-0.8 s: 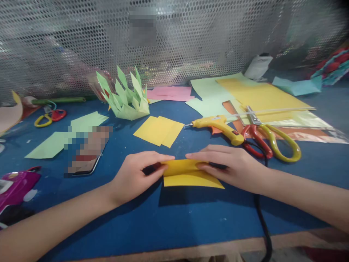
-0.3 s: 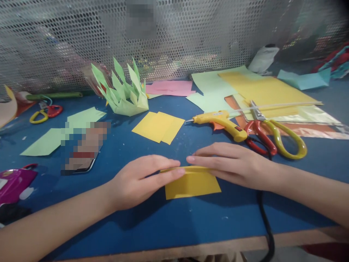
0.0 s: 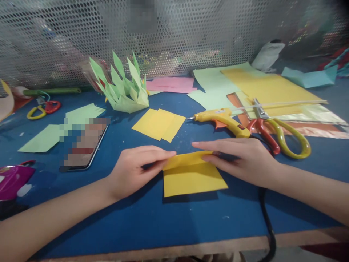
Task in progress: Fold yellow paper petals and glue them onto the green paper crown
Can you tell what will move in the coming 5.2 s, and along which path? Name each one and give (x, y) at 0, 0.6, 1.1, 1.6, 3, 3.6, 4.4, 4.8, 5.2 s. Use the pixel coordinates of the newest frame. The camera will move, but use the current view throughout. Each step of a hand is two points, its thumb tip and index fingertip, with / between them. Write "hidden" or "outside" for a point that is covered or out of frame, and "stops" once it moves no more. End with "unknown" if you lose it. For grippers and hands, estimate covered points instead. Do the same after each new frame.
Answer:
left hand: (166, 160)/(176, 157) (171, 167)/(181, 162) (171, 169)/(179, 167) (170, 168)/(176, 166) (172, 175)/(176, 170) (173, 175)/(179, 168) (172, 174)/(178, 166) (170, 172)/(173, 167) (177, 186)/(173, 164)
right hand: (207, 156)/(193, 146) (210, 158)/(192, 157) (211, 163)/(190, 163) (212, 165)/(189, 163) (212, 158)/(191, 157) (208, 154)/(189, 148) (205, 177)/(185, 155) (210, 161)/(199, 147) (210, 184)/(196, 153)

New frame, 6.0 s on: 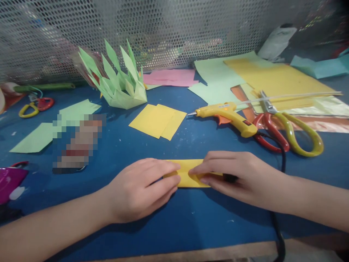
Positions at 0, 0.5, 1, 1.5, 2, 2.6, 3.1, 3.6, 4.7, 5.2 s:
left hand: (172, 185)/(178, 181) (173, 188)/(178, 182) (176, 194)/(177, 182) (174, 190)/(174, 184) (176, 188)/(173, 188) (168, 190)/(172, 189) (165, 197)/(171, 194) (163, 198)/(174, 195) (164, 199)/(183, 191) (163, 196)/(184, 192)
right hand: (207, 176)/(195, 180) (206, 177)/(194, 179) (208, 183)/(188, 184) (206, 190)/(185, 181) (213, 190)/(186, 189) (215, 194)/(191, 187) (217, 194)/(194, 189) (235, 194)/(239, 200) (217, 194)/(195, 188) (228, 192)/(212, 188)

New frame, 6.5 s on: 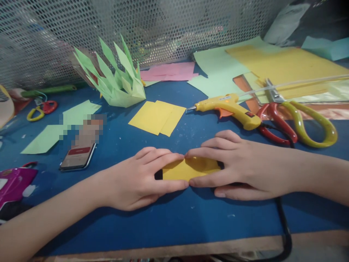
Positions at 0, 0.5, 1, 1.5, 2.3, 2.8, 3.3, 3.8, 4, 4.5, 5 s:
yellow paper square with folds: (190, 170) (192, 170) (192, 171) (191, 167) (176, 184) (179, 188) (184, 174) (182, 170) stops
left hand: (160, 186)/(184, 185) (152, 192)/(173, 188) (161, 189)/(153, 179) (159, 166)/(171, 166) (176, 217)/(172, 188) (178, 241)/(171, 191) (175, 184)/(169, 187) (175, 181)/(173, 179) (176, 182)/(177, 183) (170, 186)/(179, 179) (164, 191)/(175, 185)
right hand: (217, 189)/(192, 184) (230, 180)/(217, 181) (221, 159)/(222, 160) (216, 195)/(190, 169) (202, 193)/(183, 189) (197, 185)/(187, 188) (197, 183)/(200, 191) (194, 173)/(200, 172) (195, 174)/(182, 155) (197, 179)/(185, 185) (197, 186)/(187, 187)

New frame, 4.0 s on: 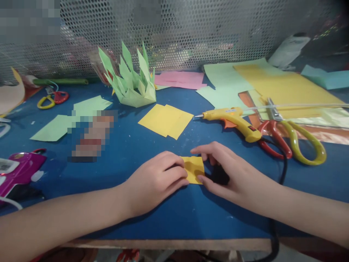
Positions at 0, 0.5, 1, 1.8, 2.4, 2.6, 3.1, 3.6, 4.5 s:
yellow paper square with folds: (193, 170) (192, 168) (194, 168) (195, 169) (195, 171) (194, 170) (192, 162) (192, 169) (192, 166)
left hand: (188, 179)/(187, 181) (182, 182)/(188, 178) (176, 186)/(185, 183) (173, 188)/(188, 185) (183, 183)/(180, 161) (181, 174)/(183, 178) (183, 176)/(181, 180) (182, 182)/(179, 184) (186, 182)/(192, 167)
right hand: (203, 174)/(193, 156) (206, 179)/(194, 184) (208, 184)/(196, 185) (209, 194)/(205, 198) (203, 182)/(210, 167) (212, 171)/(207, 176) (205, 174)/(203, 177) (206, 185)/(209, 186) (202, 180)/(204, 179)

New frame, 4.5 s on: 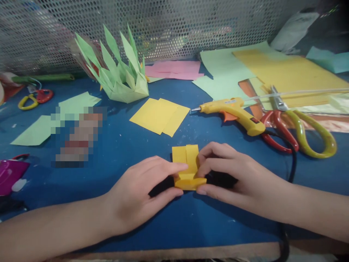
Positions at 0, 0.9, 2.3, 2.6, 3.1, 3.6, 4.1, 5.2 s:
yellow paper square with folds: (188, 170) (186, 169) (186, 169) (186, 170) (190, 177) (191, 182) stops
left hand: (181, 190)/(187, 171) (178, 185)/(182, 185) (168, 202)/(178, 199) (175, 188)/(180, 196) (178, 187)/(184, 150) (178, 175)/(183, 172) (175, 171)/(179, 168) (162, 180)/(185, 181)
right hand: (199, 185)/(202, 183) (199, 181)/(211, 186) (201, 179)/(185, 153) (197, 186)/(189, 147) (199, 178)/(189, 153) (200, 171)/(199, 173) (204, 171)/(200, 164) (215, 175)/(198, 178)

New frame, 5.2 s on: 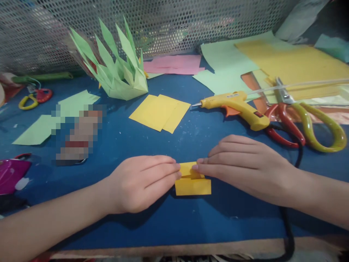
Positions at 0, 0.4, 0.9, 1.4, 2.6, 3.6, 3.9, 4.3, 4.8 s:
yellow paper square with folds: (193, 178) (192, 180) (191, 180) (193, 177) (192, 184) (192, 179) (192, 170) (185, 167) (190, 176)
left hand: (161, 177)/(184, 177) (165, 187)/(182, 183) (168, 186)/(179, 180) (170, 183)/(180, 179) (166, 175)/(178, 170) (176, 182)/(190, 173) (176, 184)/(182, 176) (186, 202)/(184, 183) (181, 187)/(186, 185)
right hand: (216, 171)/(198, 175) (220, 179)/(201, 185) (218, 182)/(204, 185) (225, 176)/(203, 177) (208, 186)/(195, 174) (228, 184)/(212, 189) (220, 167)/(208, 170) (208, 164)/(205, 166) (212, 179)/(200, 178)

